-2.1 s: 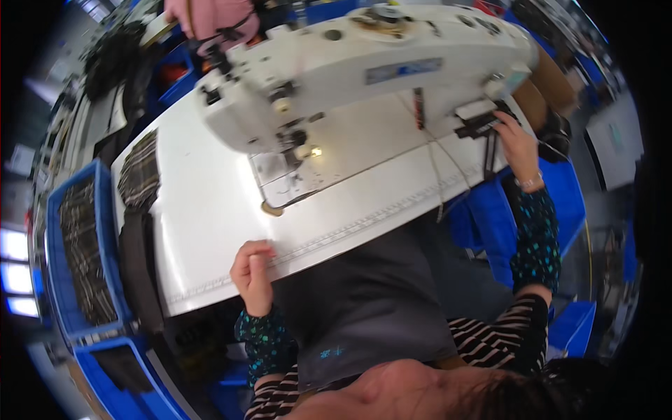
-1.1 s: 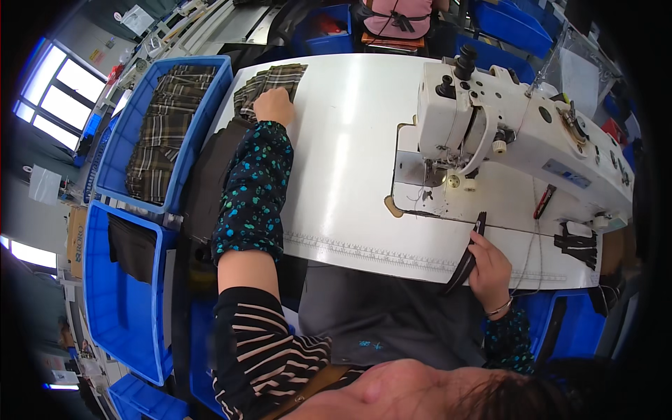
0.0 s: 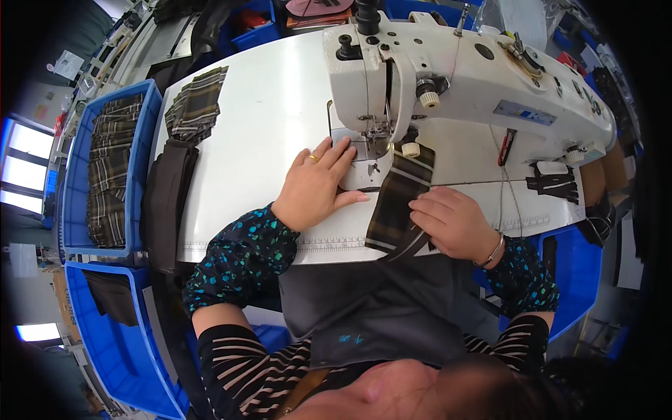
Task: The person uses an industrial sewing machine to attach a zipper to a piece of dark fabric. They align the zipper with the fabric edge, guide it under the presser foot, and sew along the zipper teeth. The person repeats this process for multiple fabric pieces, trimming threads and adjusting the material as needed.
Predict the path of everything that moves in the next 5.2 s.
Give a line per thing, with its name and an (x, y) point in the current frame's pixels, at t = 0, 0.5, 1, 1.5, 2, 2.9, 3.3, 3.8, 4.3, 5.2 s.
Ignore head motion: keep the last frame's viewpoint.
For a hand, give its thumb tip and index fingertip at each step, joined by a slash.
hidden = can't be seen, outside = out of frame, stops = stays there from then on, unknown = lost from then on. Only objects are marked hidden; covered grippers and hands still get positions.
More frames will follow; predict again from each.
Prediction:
dark zipper with metal teeth: (416, 237) (410, 243) (388, 218) (377, 214) (382, 213) (386, 198) (399, 191) (391, 205) (396, 195) (376, 189)
plaid fabric piece: (399, 197) (395, 218) (385, 208) (388, 209) (392, 205) (383, 198) (383, 193) (387, 198) (386, 194) (388, 191)
left hand: (358, 194)/(350, 149) (365, 205)/(370, 183) (350, 188)/(358, 186) (363, 200)/(372, 172) (367, 203)/(371, 170) (356, 187)/(366, 158) (362, 191)/(367, 158) (371, 195)/(370, 159) (371, 192)/(366, 153) (372, 205)/(363, 150)
right hand: (428, 230)/(414, 215) (415, 224)/(399, 209) (390, 198)/(383, 182) (392, 198)/(385, 183) (398, 187)/(387, 173) (391, 177)/(379, 167) (392, 234)/(383, 220) (394, 190)/(384, 172) (402, 176)/(392, 160) (389, 195)/(378, 179)

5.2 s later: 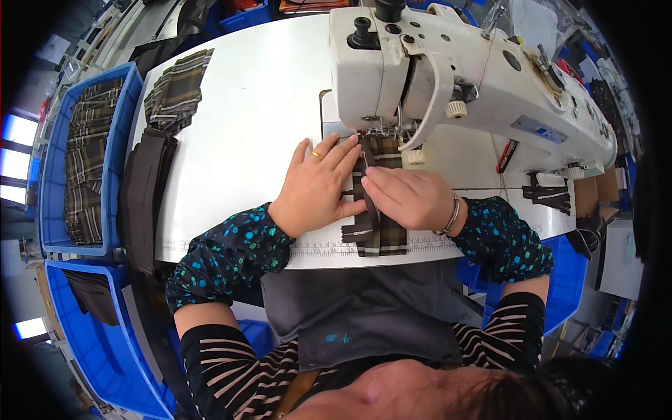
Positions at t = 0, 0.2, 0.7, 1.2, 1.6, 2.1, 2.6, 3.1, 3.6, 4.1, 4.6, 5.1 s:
dark zipper with metal teeth: (369, 191) (368, 195) (365, 201) (368, 199) (363, 199) (362, 200) (362, 204) (364, 203) (368, 196) stops
plaid fabric piece: (382, 194) (380, 196) (381, 201) (380, 201) (379, 203) (380, 207) (381, 210) (381, 209) (384, 202) (387, 194) (390, 193) (395, 193)
left hand: (362, 206)/(355, 147) (358, 204)/(353, 149) (352, 212)/(357, 178) (354, 211)/(361, 161) (355, 208)/(356, 159) (370, 212)/(358, 160) (358, 207)/(355, 166) (373, 216)/(356, 161) (367, 200)/(361, 153) (364, 212)/(367, 176) (344, 238)/(368, 217) (356, 248)/(375, 223)
right hand: (382, 197)/(371, 180) (379, 198)/(369, 178) (380, 198)/(369, 179) (379, 189)/(373, 167) (374, 202)/(371, 165) (376, 211)/(368, 165) (378, 214)/(372, 170) (378, 216)/(372, 168) (377, 206)/(376, 164) (387, 223)/(383, 195) (374, 268)/(370, 251) (375, 277)/(378, 260)

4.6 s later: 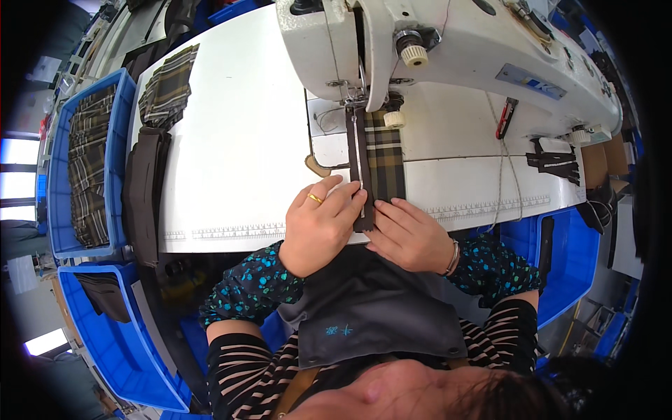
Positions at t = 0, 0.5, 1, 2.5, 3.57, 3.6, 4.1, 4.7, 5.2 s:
plaid fabric piece: (385, 166) (389, 165) (386, 168) (396, 209) stops
dark fabric panel with slit: hidden hidden hidden (331, 213) (336, 209) (337, 209) (337, 209) (334, 198) (332, 184)
left hand: (341, 216)/(363, 191) (354, 226)/(370, 198) (377, 260)/(377, 239) (351, 161)/(352, 134) (347, 129)/(337, 120) (346, 128)/(336, 119) (348, 163)/(354, 125) (346, 141)/(345, 115) (348, 161)/(349, 128)
right hand: (375, 245)/(369, 227) (376, 255)/(377, 237) (374, 192)/(361, 149) (376, 190)/(370, 162) (380, 192)/(375, 165) (381, 191)/(375, 164) (377, 190)/(373, 164) (374, 192)/(367, 160) (373, 197)/(364, 161)

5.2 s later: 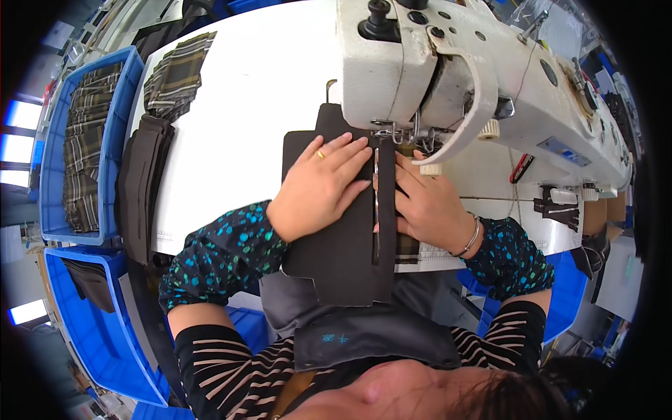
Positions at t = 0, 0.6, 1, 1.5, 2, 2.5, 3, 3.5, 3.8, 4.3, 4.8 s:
plaid fabric piece: (405, 241) (408, 242) (406, 242) (406, 242) (407, 225) (410, 227) (413, 224) (414, 206) stops
dark fabric panel with slit: (341, 206) (344, 201) (343, 201) (342, 201) (342, 201) (343, 200) (344, 198) (340, 196) (344, 190) stops
left hand: (361, 184)/(367, 151) (361, 174)/(371, 144) (358, 179)/(373, 151) (358, 180)/(370, 154) (362, 181)/(369, 155) (363, 182)/(370, 155) (365, 177)/(372, 149) (371, 301)/(379, 252) (340, 256)/(354, 237) (331, 247)/(351, 238) (339, 252)/(354, 239)
right hand: (380, 224)/(377, 186) (385, 224)/(383, 185) (384, 221)/(382, 184) (382, 225)/(381, 186) (397, 196)/(399, 174) (381, 201)/(381, 157) (382, 194)/(384, 154) (412, 220)/(416, 194) (396, 270)/(399, 258) (393, 268)/(386, 253) (391, 265)/(386, 250)

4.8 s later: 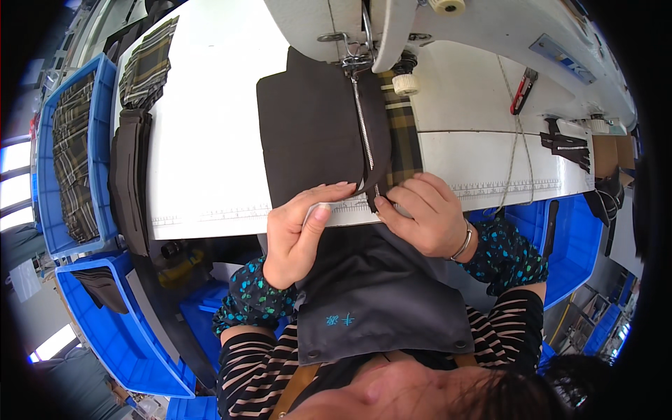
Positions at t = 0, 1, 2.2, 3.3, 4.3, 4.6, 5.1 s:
dark zipper with metal teeth: (365, 139) (363, 141) (367, 138) (380, 139) (386, 144) stops
dark fabric panel with slit: (324, 134) (324, 149) (330, 150) (342, 146) stops
left hand: (328, 205)/(345, 189) (343, 235)/(367, 208) (350, 130)/(328, 76) (376, 151)/(362, 92) unknown
right hand: (391, 214)/(383, 198) (387, 227)/(389, 225) (381, 188)/(361, 120) unknown

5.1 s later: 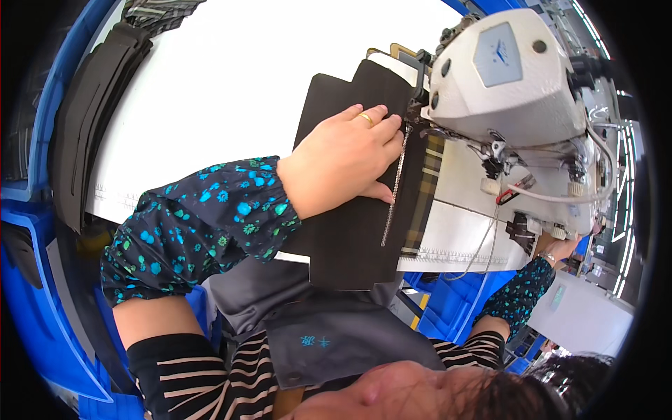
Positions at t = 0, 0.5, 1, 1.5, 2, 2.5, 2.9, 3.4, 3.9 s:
dark zipper with metal teeth: (395, 189) (388, 182) (380, 178) (379, 181) (376, 177) (377, 177) (377, 176) (380, 170) (382, 168)
plaid fabric piece: (423, 193) (423, 193) (412, 209) (409, 211) (409, 192) (403, 215) (403, 217) (406, 208) (410, 205)
dark fabric panel with slit: (355, 176) (351, 175) (345, 172) (342, 175) (340, 174) (342, 173) (343, 172) (344, 165) (347, 163)
left hand: (386, 193)/(397, 132) (376, 189)/(393, 129) (372, 188)/(380, 123) (368, 186)/(377, 123) (364, 183)/(379, 122) (356, 211)/(364, 149) (356, 212)/(375, 142) (359, 203)/(377, 138) (359, 199)/(376, 136)
right hand: (575, 231)/(576, 222) (519, 231)/(524, 220) (386, 183)/(399, 139) (386, 178)/(399, 148) (462, 125)/(455, 118) (375, 192)/(385, 155) (375, 199)/(385, 152) (379, 195)/(389, 144) (382, 186)/(397, 131)

